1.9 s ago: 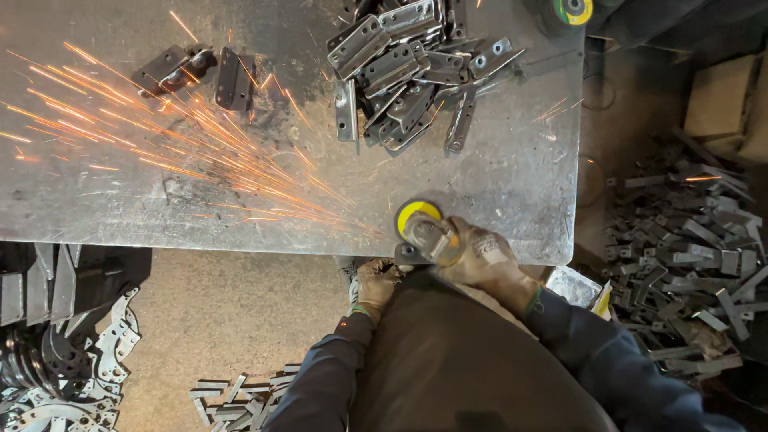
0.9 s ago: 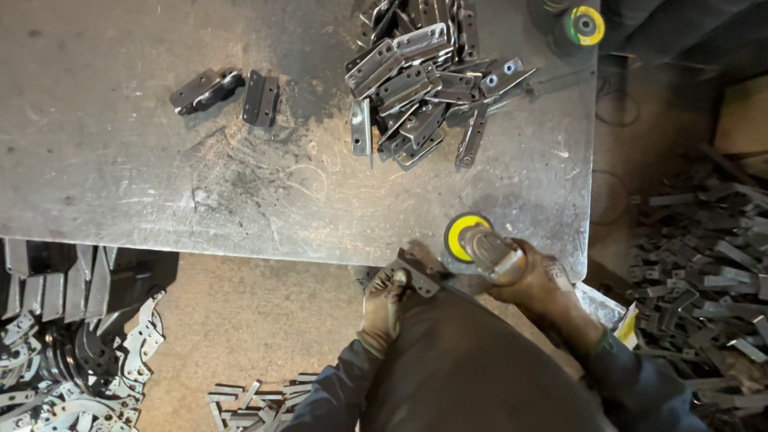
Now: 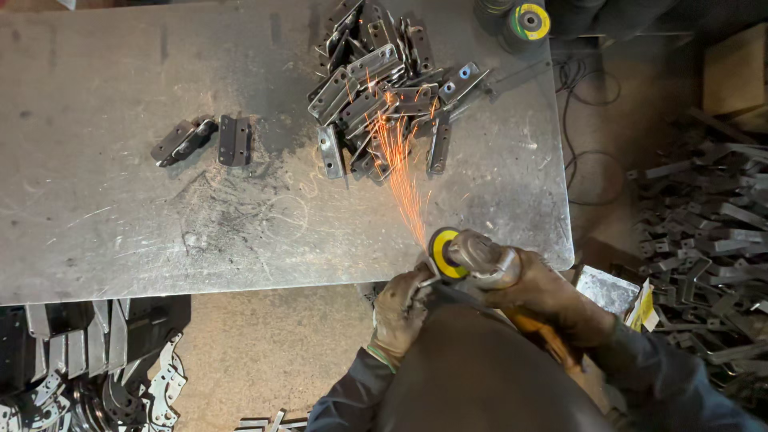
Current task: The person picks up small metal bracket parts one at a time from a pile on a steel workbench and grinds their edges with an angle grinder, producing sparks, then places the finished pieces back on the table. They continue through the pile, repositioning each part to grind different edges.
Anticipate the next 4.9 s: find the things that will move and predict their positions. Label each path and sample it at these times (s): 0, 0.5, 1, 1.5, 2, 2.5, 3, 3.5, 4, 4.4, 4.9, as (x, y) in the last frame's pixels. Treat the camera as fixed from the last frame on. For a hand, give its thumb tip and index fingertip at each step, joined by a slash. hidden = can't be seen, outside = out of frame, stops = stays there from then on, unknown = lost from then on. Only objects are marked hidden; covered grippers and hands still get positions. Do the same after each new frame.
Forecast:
angle grinder with yellow disc: (486, 262) (497, 262) (470, 261) (480, 268) (473, 270) (474, 268) (505, 263) (503, 270) (522, 273) (520, 265) (497, 259)
metal angle bracket with holes: (427, 275) (439, 280) (426, 286) (424, 286) (431, 288) (429, 288) (425, 264) (445, 278) (467, 294) (467, 295) (427, 266)
left hand: (421, 304)/(422, 273) (427, 301)/(435, 279) (409, 270)/(422, 286) (405, 278)/(419, 287) (427, 292)/(425, 268) (410, 274)/(428, 271) (407, 281)/(414, 268) (433, 298)/(440, 276) (446, 322)/(465, 303) (444, 323)/(466, 306) (408, 264)/(416, 263)
right hand: (489, 303)/(470, 267) (495, 299)/(479, 267) (465, 303)/(478, 241) (473, 307)/(489, 249) (468, 307)/(487, 245) (476, 306)/(487, 242) (502, 305)/(515, 255) (499, 312)/(509, 261) (519, 308)/(504, 282) (520, 306)/(503, 269) (491, 298)/(496, 244)

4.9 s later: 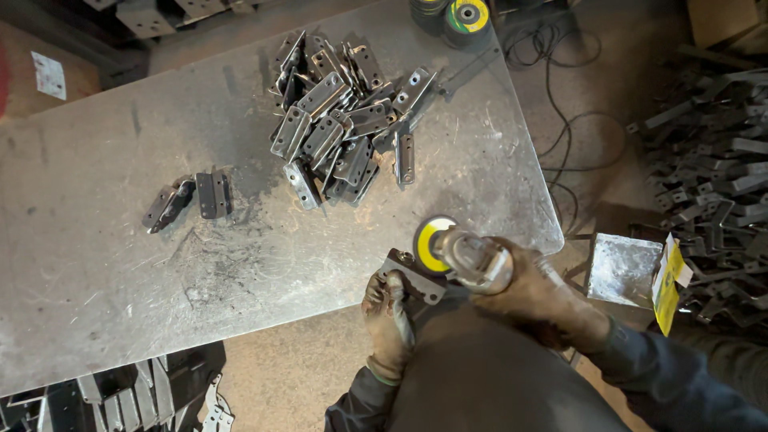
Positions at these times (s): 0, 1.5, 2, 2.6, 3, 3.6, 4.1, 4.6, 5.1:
angle grinder with yellow disc: (475, 259) (498, 252) (536, 250) (528, 258) (518, 270) (529, 278) (516, 285) (516, 283) (525, 280)
metal angle bracket with holes: (412, 277) (406, 272) (407, 277) (407, 289) (408, 291) (392, 270) (404, 280) (422, 289) (401, 269)
left hand: (392, 280)/(401, 277) (387, 276)/(405, 263) (397, 294)/(399, 277) (402, 304)/(399, 292) (399, 304)/(403, 292) (385, 286)/(383, 274) (397, 299)/(392, 282) (403, 307)/(406, 289) (392, 285)/(394, 280)
right hand: (475, 300)/(473, 243) (494, 292)/(494, 244) (524, 288)/(521, 255) (525, 295)/(523, 258) (510, 307)/(522, 267) (513, 317)/(520, 280) (506, 325)/(508, 285) (503, 324)/(510, 281) (514, 321)/(522, 279)

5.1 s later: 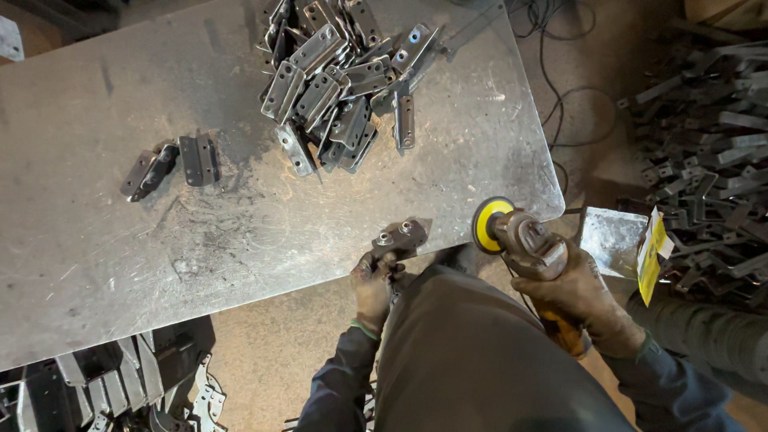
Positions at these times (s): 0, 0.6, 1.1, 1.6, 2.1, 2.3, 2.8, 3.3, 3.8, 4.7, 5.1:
angle grinder with yellow disc: (528, 245) (531, 243) (545, 242) (560, 244) (557, 239) (558, 237) (540, 234) (511, 234) (473, 235) (448, 240) (422, 239)
metal angle bracket with holes: (400, 239) (390, 241) (411, 232) (414, 236) (429, 229) (416, 213) (415, 233) (420, 249) (426, 248) (421, 250) (415, 259)
left hand: (391, 255)/(392, 250) (379, 257)/(385, 249) (399, 237)/(384, 240) (405, 228)/(419, 204) (426, 228)/(407, 189) (416, 229)/(399, 221) (414, 252)/(413, 246) (410, 258)/(402, 256) (418, 258)/(412, 250) stops
right hand: (517, 285)/(525, 244) (520, 283)/(526, 242) (526, 281)/(530, 247) (539, 282)/(547, 249) (537, 276)/(544, 245) (538, 274)/(546, 244) (525, 274)/(530, 241) (502, 269)/(513, 232) (472, 272)/(495, 219) (454, 278)/(469, 226) (432, 262)/(440, 217)

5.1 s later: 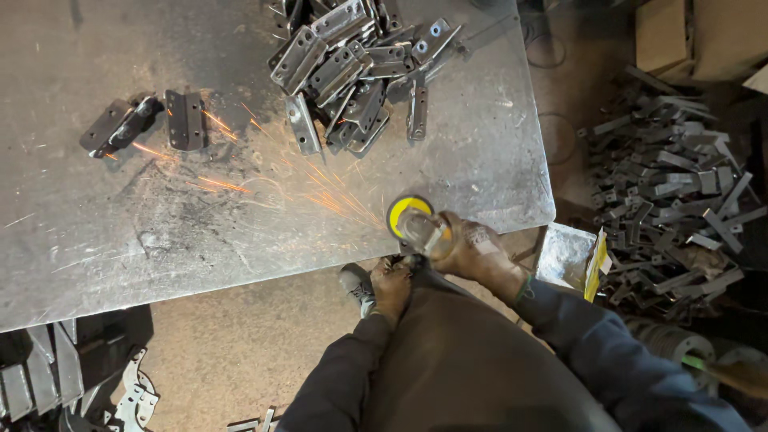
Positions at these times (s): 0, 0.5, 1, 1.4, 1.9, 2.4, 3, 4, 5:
angle grinder with yellow disc: (422, 233) (415, 241) (420, 244) (480, 226) (419, 234) (486, 242) (472, 214) (516, 236) (530, 239)
metal angle bracket with holes: (409, 253) (402, 258) (405, 264) (424, 242) (411, 257) (424, 241) (424, 242) (406, 234) (411, 221)
left hand: (409, 252)/(406, 246) (405, 256)/(409, 246) (405, 255)/(408, 242) (413, 248)/(412, 242) (409, 250)/(410, 246) (413, 250)/(411, 244) (410, 247)/(408, 242) (394, 247)/(392, 237) (418, 235)/(405, 206)
right hand: (432, 256)/(441, 213) (429, 264)/(431, 226) (438, 276)/(430, 227) (488, 263)/(495, 215) (417, 269)/(420, 205) (485, 276)/(502, 224) (475, 249)/(486, 208) (508, 272)/(520, 236) (521, 273)/(525, 240)

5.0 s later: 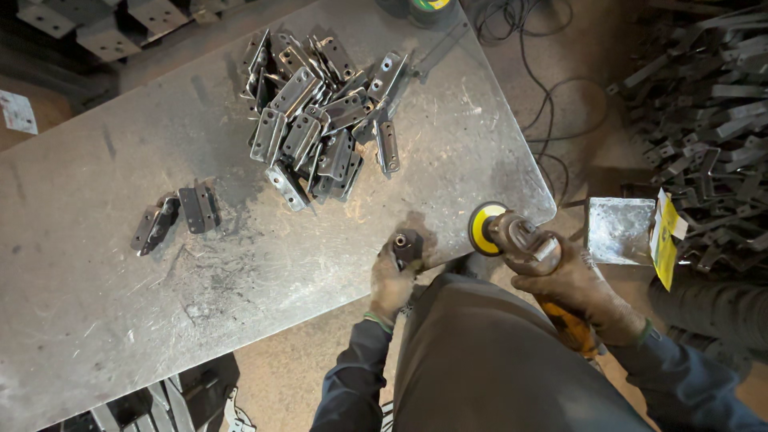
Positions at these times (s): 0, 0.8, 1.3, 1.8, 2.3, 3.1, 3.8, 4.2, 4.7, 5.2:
angle grinder with yellow disc: (524, 244) (470, 246) (477, 247) (495, 252) (496, 254) (494, 256) (501, 257) (500, 262) (506, 266) (515, 256)
metal angle bracket with holes: (407, 247) (432, 271) (434, 274) (424, 270) (418, 267) (421, 272) (424, 276) (425, 284) (433, 293) (439, 295)
left hand: (417, 259)/(398, 235) (444, 279)/(429, 259) (441, 283)/(431, 264) (434, 283)/(425, 272) (431, 280)/(424, 272) (418, 292)/(415, 268) (421, 291)/(420, 275) (422, 292)/(418, 275) (430, 298)/(437, 280) (436, 305)/(441, 297)
right hand: (518, 282)/(523, 244) (481, 284)/(486, 224) (484, 285)/(487, 228) (492, 291)/(506, 231) (488, 289)/(504, 226) (499, 297)/(496, 240) (503, 298)/(493, 261) (505, 306)/(494, 265) (513, 311)/(500, 267) (526, 297)/(510, 262)

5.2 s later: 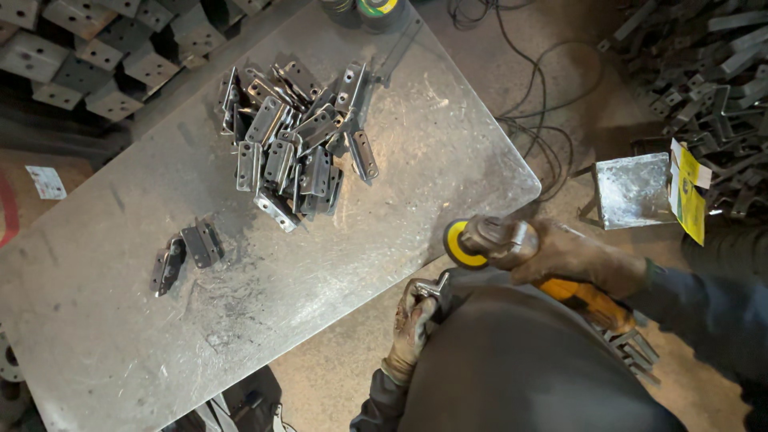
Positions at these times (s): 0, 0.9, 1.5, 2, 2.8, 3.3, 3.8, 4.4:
angle grinder with yellow disc: (499, 241) (510, 228) (481, 237) (506, 229) (509, 238) (491, 236) (498, 241) (504, 239)
metal angle bracket with holes: (434, 290) (406, 251) (420, 275) (424, 264) (411, 251) (427, 269) (421, 275) (429, 275)
left hand: (432, 301)/(437, 292) (395, 256)/(389, 246) (424, 271)/(419, 255) (409, 285)/(402, 268) (413, 254)/(407, 238) (428, 271)/(427, 250) (410, 274)/(413, 269) (410, 292)/(416, 275)
right hand: (514, 280)/(497, 248) (518, 269)/(498, 233) (487, 283)/(464, 241) (514, 267)/(493, 237) (515, 279)/(507, 229) (494, 275)/(478, 234) (512, 288)/(486, 245) (518, 284)/(491, 248)

